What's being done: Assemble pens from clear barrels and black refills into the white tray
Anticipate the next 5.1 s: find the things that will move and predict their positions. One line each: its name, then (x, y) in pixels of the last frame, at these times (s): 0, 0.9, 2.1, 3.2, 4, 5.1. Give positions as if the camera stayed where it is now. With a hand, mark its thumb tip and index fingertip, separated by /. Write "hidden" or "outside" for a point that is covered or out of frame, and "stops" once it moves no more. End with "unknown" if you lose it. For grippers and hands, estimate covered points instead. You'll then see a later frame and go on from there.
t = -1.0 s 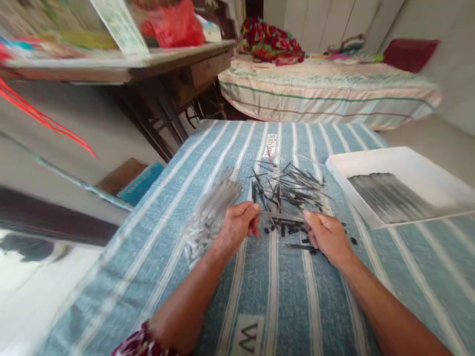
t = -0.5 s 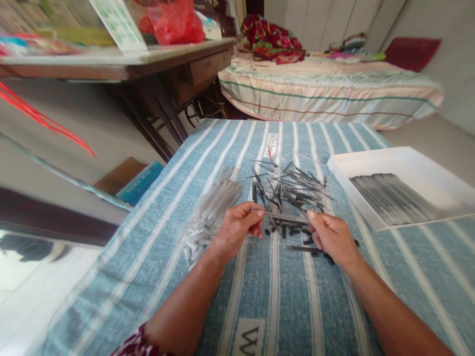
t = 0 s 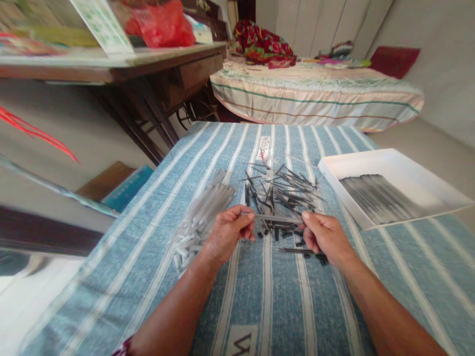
right hand: (303, 214)/(303, 236) (299, 216)/(300, 234) (298, 219)/(300, 233) (300, 218)/(305, 233) (299, 234)/(300, 234) (323, 230)/(320, 231)

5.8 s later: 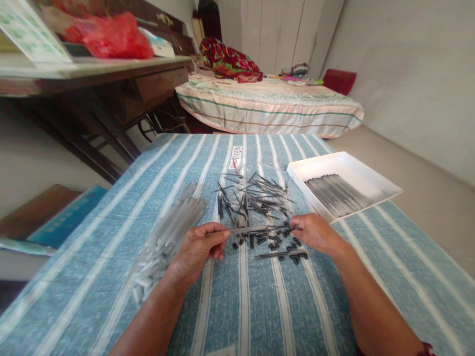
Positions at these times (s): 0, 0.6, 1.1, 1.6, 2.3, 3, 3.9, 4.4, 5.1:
clear pen with black refill: (246, 229) (244, 232) (244, 234) (243, 236) (244, 234) (244, 233) (240, 232) (238, 227) (237, 231)
right hand: (294, 233)/(293, 236) (276, 237)/(278, 233) (275, 237)/(276, 233) (273, 237)/(272, 235) (273, 225)/(277, 241) (271, 226)/(274, 237) (269, 224)/(273, 236) (270, 230)/(270, 227) (269, 228)/(270, 233)

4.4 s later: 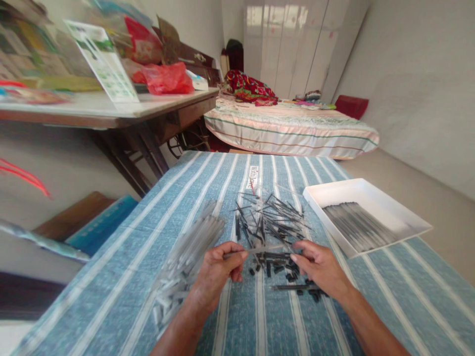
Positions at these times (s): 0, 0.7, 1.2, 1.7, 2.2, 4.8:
clear pen with black refill: (260, 250) (258, 255) (256, 253) (240, 246) (261, 221) hidden
left hand: (250, 252)/(246, 259) (247, 254)/(243, 261) (243, 252)/(240, 260) (232, 245)/(229, 253) (232, 239)/(229, 232) (204, 247)/(201, 250)
right hand: (292, 257)/(291, 253) (291, 254)/(291, 260) (291, 252)/(292, 261) (299, 246)/(297, 239) (274, 224)/(275, 228) unknown

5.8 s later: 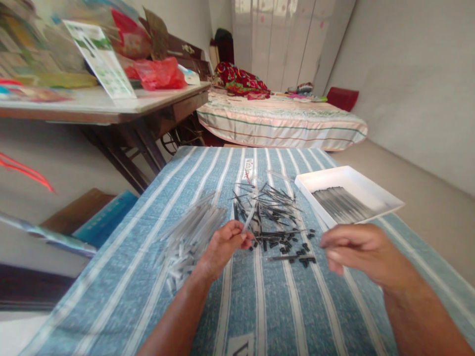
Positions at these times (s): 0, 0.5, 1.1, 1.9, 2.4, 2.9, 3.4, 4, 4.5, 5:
clear pen barrel: (248, 222) (247, 226) (253, 239) (253, 243) (255, 247) (249, 259) (256, 242) (260, 246) stops
black pen refill: (284, 258) (286, 258) (281, 244) (275, 232) (267, 238) hidden hidden hidden hidden hidden
small black pen tip: hidden hidden hidden hidden hidden hidden hidden (289, 251) (278, 227) (271, 233)
left hand: (248, 235)/(245, 232) (249, 231)/(253, 229) (257, 241)/(259, 249) (259, 245)/(260, 256) (261, 249)/(260, 260) (262, 251)/(261, 260) (259, 246)/(264, 247) (262, 250)/(267, 252) (261, 249)/(266, 253) (263, 249)/(266, 257)
right hand: (316, 248)/(311, 248) (300, 261)/(299, 262) (296, 254)/(294, 256) (299, 228)/(295, 229) (291, 229)/(289, 232) (286, 231)/(286, 234) (294, 245)/(291, 245) (293, 253)/(290, 256) (281, 225)/(279, 226) (273, 231)/(272, 232)

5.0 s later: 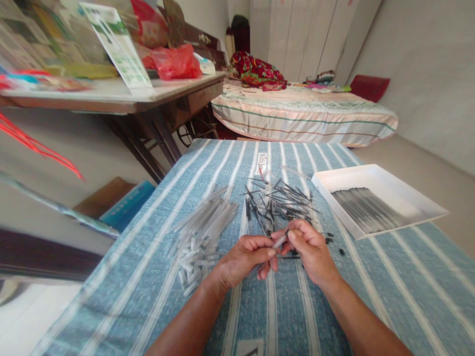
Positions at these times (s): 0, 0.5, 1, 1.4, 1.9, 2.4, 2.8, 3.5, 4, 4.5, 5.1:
clear pen barrel: (272, 248) (273, 250) (274, 261) (277, 263) (274, 258) (275, 258) (276, 258) (278, 260) (281, 253) (289, 237) (310, 221)
small black pen tip: (286, 234) (288, 237) (292, 249) (293, 253) (291, 250) hidden hidden hidden hidden (316, 229) (329, 223)
left hand: (277, 251)/(279, 260) (278, 252)/(280, 261) (281, 262)/(281, 272) (285, 267)/(280, 278) (282, 263)/(277, 272) (282, 264)/(277, 273) (282, 264)/(278, 271) (281, 267)/(279, 271) (280, 261)/(278, 266) (244, 223)/(245, 226) (273, 234)/(275, 239)
right hand: (289, 232)/(287, 233) (290, 236)/(287, 237) (291, 252)/(291, 251) (292, 256)/(296, 260) (289, 249)/(291, 255) (289, 244)/(297, 262) (287, 248)/(295, 261) (286, 249)/(298, 263) (283, 252)/(286, 253) (305, 231)/(305, 231) (326, 217)/(327, 216)

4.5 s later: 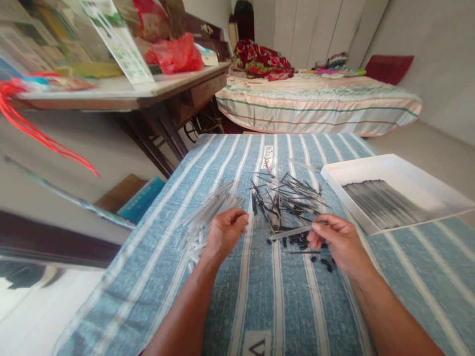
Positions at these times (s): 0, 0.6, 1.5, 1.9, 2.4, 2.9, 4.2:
clear pen barrel: (295, 231) (317, 215) (328, 206) (305, 225) (297, 224) (306, 229) (332, 209)
small black pen tip: (324, 223) (338, 218) (360, 209) (340, 225) (331, 226) (337, 224) (363, 192)
left hand: (249, 217)/(250, 220) (278, 228)/(281, 234) (286, 220)/(288, 215) (271, 220)/(267, 217) (268, 222)/(262, 222) (277, 234)/(277, 233) (296, 232)/(293, 229)
right hand: (312, 225)/(312, 225) (336, 211)/(336, 211) (349, 210)/(350, 208) (325, 226)/(326, 225) (314, 227)/(315, 224) (318, 226)/(317, 223) (320, 210)/(317, 215)

